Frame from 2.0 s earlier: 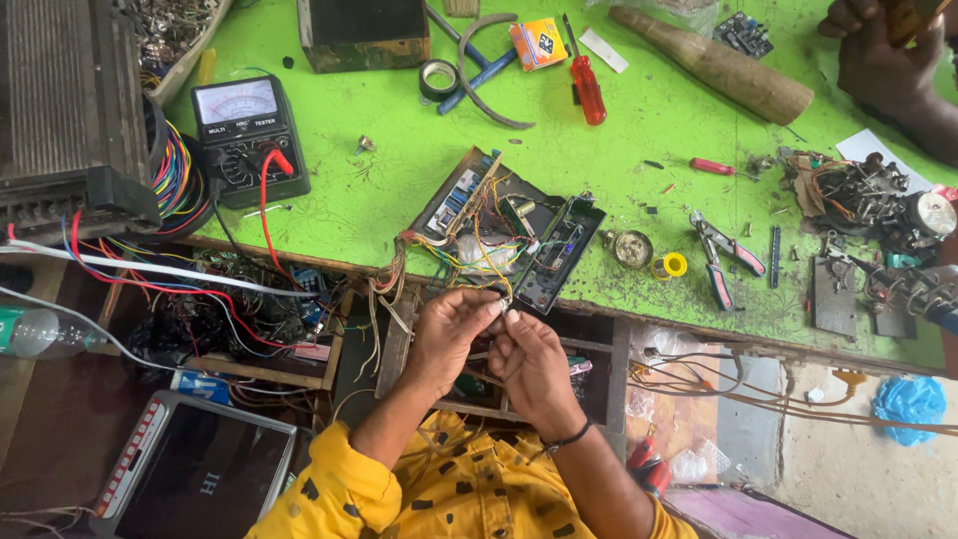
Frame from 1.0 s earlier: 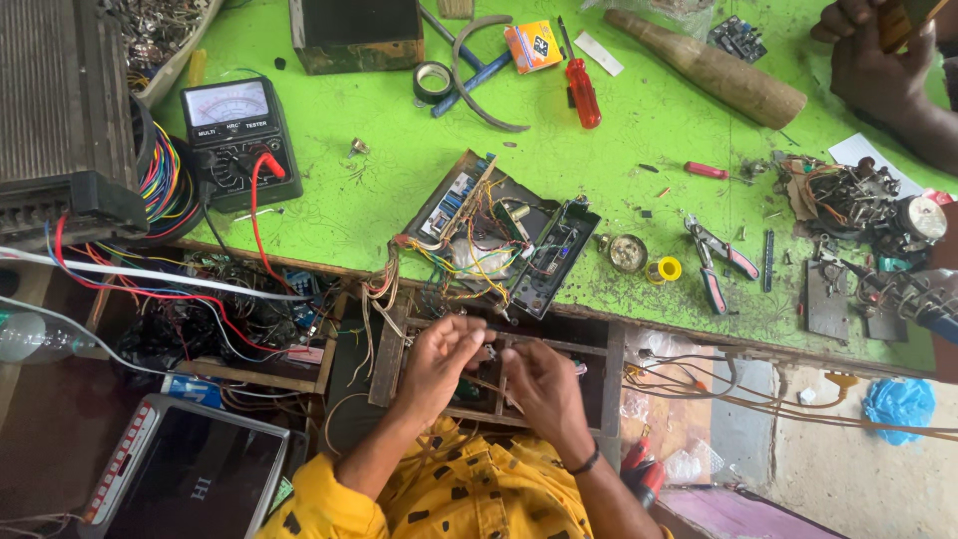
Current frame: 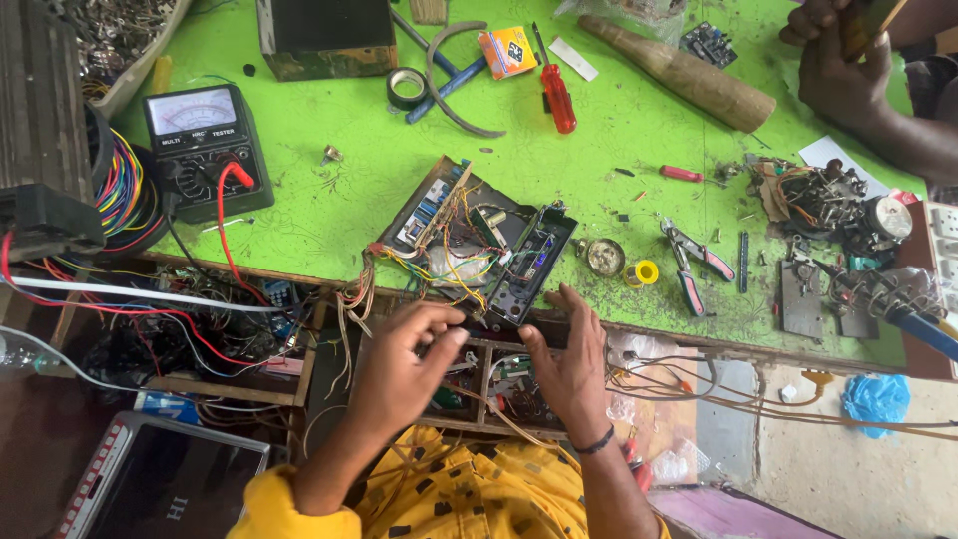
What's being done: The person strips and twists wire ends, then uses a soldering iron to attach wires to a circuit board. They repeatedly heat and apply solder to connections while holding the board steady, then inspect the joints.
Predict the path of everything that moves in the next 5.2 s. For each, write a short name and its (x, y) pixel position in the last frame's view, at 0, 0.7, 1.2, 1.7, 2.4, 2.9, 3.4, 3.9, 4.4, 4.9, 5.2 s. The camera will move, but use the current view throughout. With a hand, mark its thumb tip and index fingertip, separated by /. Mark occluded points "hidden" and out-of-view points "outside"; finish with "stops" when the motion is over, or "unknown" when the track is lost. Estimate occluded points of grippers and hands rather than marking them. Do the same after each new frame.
left hand: (464, 337)/(462, 320) (464, 343)/(456, 319) (341, 230)/(336, 226) (351, 213)/(349, 213) (378, 208)/(370, 212) (371, 207)/(362, 215) stops
right hand: (523, 328)/(567, 288) (533, 333)/(555, 297) (533, 333)/(554, 299) (531, 333)/(553, 299) (537, 298)/(554, 277) (508, 314)/(519, 300) (514, 298)/(514, 291) (512, 288)/(515, 283) (508, 292)/(510, 280) (507, 297)/(505, 286) (507, 297)/(504, 285)

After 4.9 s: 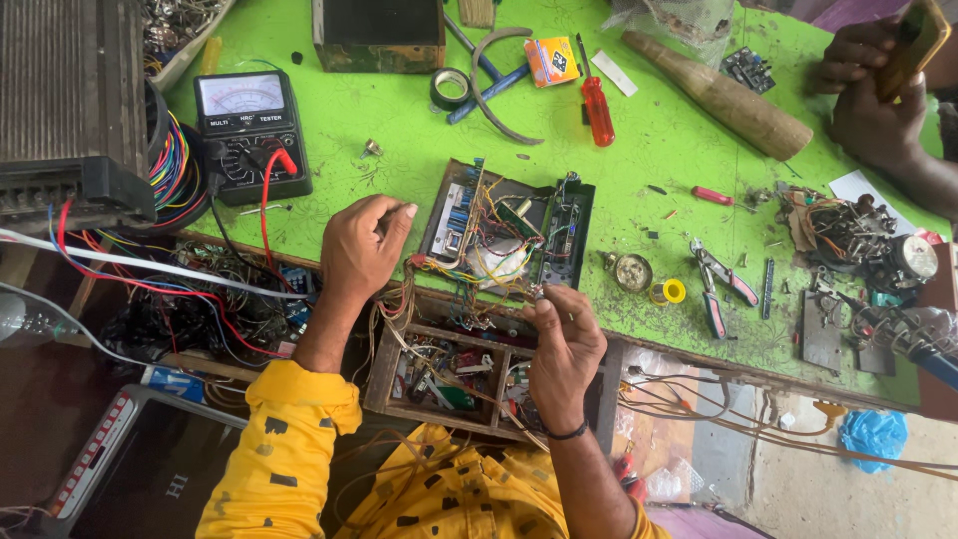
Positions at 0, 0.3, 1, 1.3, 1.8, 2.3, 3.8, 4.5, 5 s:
left hand: (413, 207)/(403, 212) (413, 207)/(404, 211) (413, 207)/(403, 211) (406, 205)/(401, 207) (410, 205)/(383, 233) (404, 207)/(401, 206) outside unknown
right hand: (545, 305)/(544, 294) (545, 305)/(543, 293) (547, 314)/(553, 299) (591, 342)/(579, 341) (574, 360)/(576, 354) (701, 304)/(736, 275) (704, 263)/(739, 255) (701, 251)/(726, 251) (758, 278)/(781, 277)

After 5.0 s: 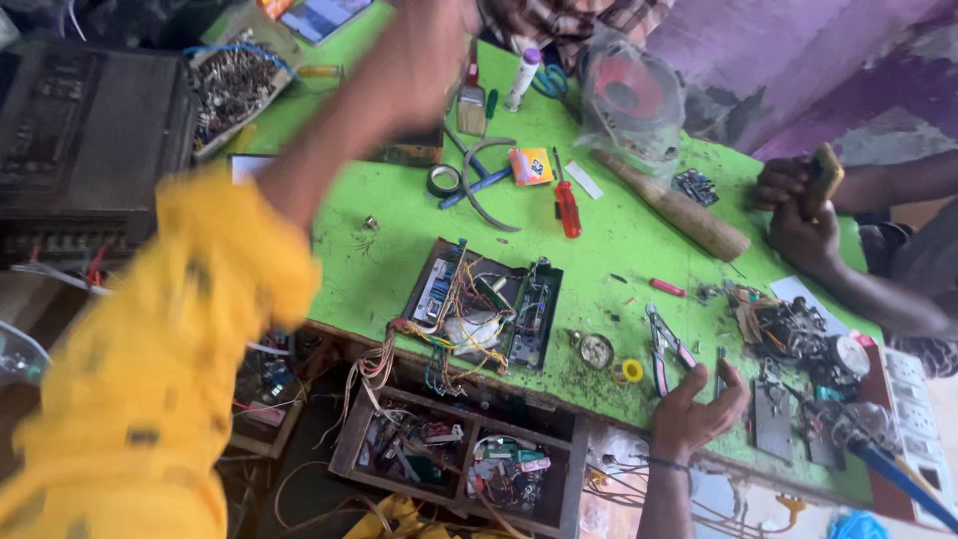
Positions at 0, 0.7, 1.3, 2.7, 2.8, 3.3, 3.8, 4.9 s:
blue-handled wire cutters: hidden outside (697, 397) (686, 379) stops
left hand: (452, 45)/(453, 15) outside (487, 270)/(484, 264) (483, 289)/(490, 275) (479, 288)/(482, 275) (481, 298)/(481, 279) (480, 298)/(477, 278) (497, 252)/(489, 247)
right hand: (699, 359)/(720, 360) outside/(544, 500) (690, 381)/(703, 379) (672, 369)/(684, 368) stops

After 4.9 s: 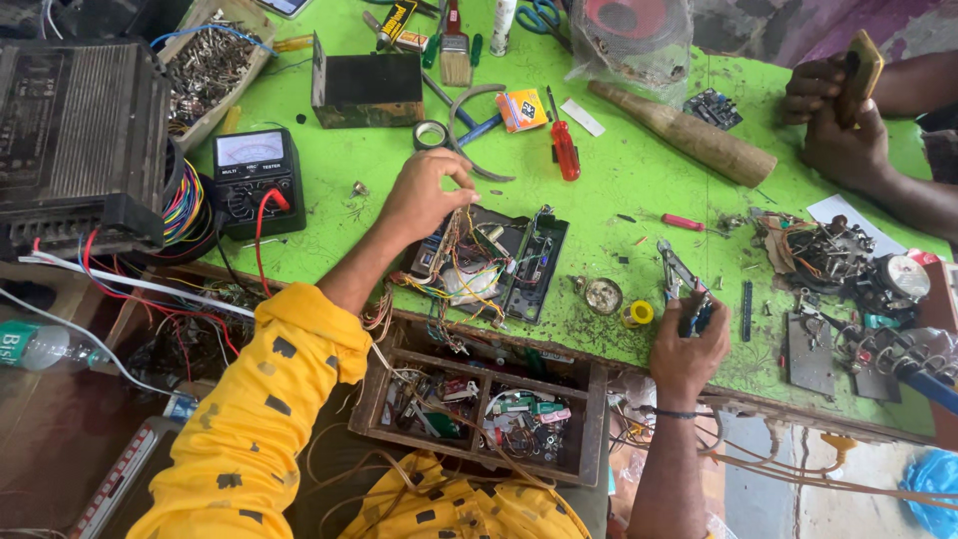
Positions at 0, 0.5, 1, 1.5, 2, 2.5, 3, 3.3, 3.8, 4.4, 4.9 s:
blue-handled wire cutters: (698, 311) (696, 309) (694, 311) (692, 309) (693, 310) (696, 305) (686, 296) stops
left hand: (474, 199)/(466, 194) (484, 156)/(470, 157) (516, 528)/(538, 523) (457, 174)/(458, 172) (487, 192)/(469, 180) (491, 186)/(478, 187) (481, 185)/(473, 191) (484, 185)/(476, 189) (470, 163)/(471, 169) (484, 179)/(459, 155) (485, 188)/(474, 187)
right hand: (676, 302)/(695, 303) (676, 299)/(692, 301) (672, 311)/(695, 303) (669, 303)/(689, 301) (668, 300)/(686, 300) (673, 295)/(700, 294) (661, 285)/(702, 289) (666, 288)/(702, 289) (678, 292)/(701, 295) stops

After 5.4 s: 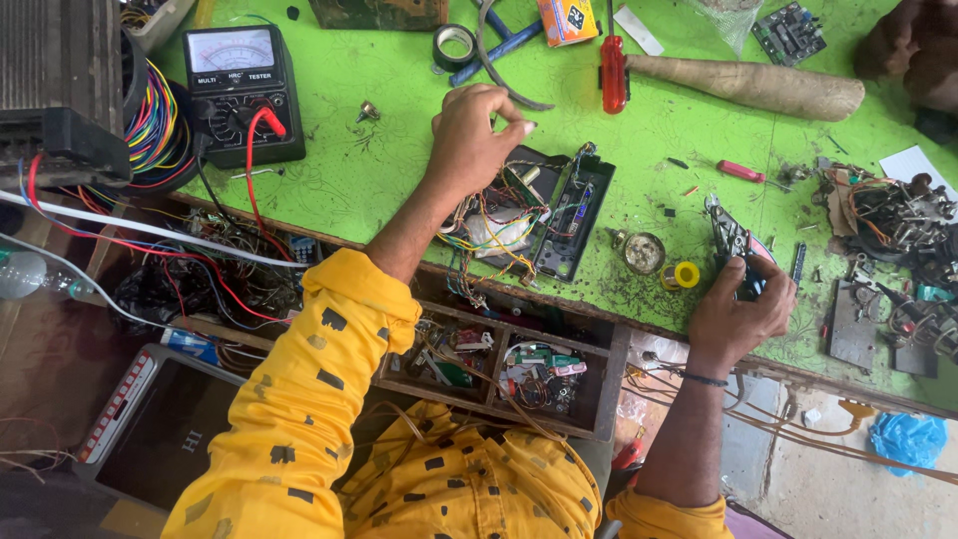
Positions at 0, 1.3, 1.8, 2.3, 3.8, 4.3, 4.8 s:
open black electronic unit with circuit boards and wires: (531, 213) (531, 213) (531, 213) (531, 213) (508, 239) stops
blue-handled soldering iron: hidden hidden hidden hidden outside outside (912, 390)
left hand: (530, 129)/(514, 125) (525, 133)/(509, 117) (522, 141)/(510, 133) (506, 73)/(506, 77) (506, 177)/(516, 142) (516, 171)/(531, 154) (515, 168)/(516, 155)
right hand: (737, 265)/(749, 267) (736, 266)/(752, 265) (735, 263)/(751, 264) (736, 263)/(750, 267) (536, 378)/(557, 341) outside outside

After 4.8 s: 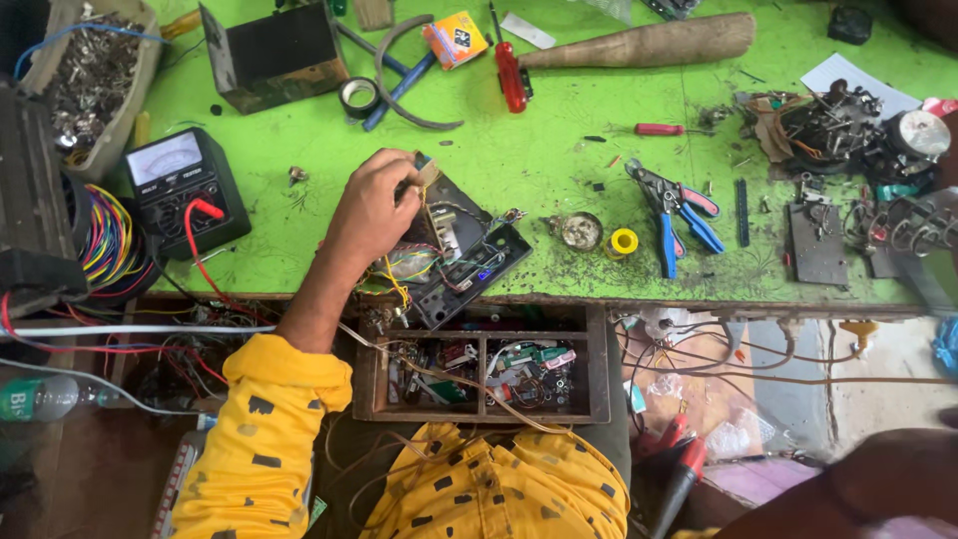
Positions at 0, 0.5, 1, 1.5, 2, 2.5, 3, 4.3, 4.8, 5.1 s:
blue-handled soldering iron: (819, 296) (679, 316) (672, 309) (588, 240) (551, 231) (548, 227) (548, 226) (508, 144) (498, 138) (511, 144)
left hand: (417, 190)/(415, 178) (442, 194)/(429, 177) (441, 182)/(435, 179) (445, 182)/(425, 185) (439, 186)/(426, 183) (436, 188)/(426, 183) (438, 187)/(427, 182) (437, 191)/(440, 173) (438, 193)/(443, 175) (437, 190)/(435, 178)
right hand: outside (660, 299)/(672, 285) (653, 297)/(666, 281) (563, 234)/(574, 219) (527, 227)/(535, 213) (526, 225)/(534, 208) (526, 224)/(532, 208) (478, 204)/(460, 186) (469, 199)/(456, 178) (479, 200)/(465, 173)

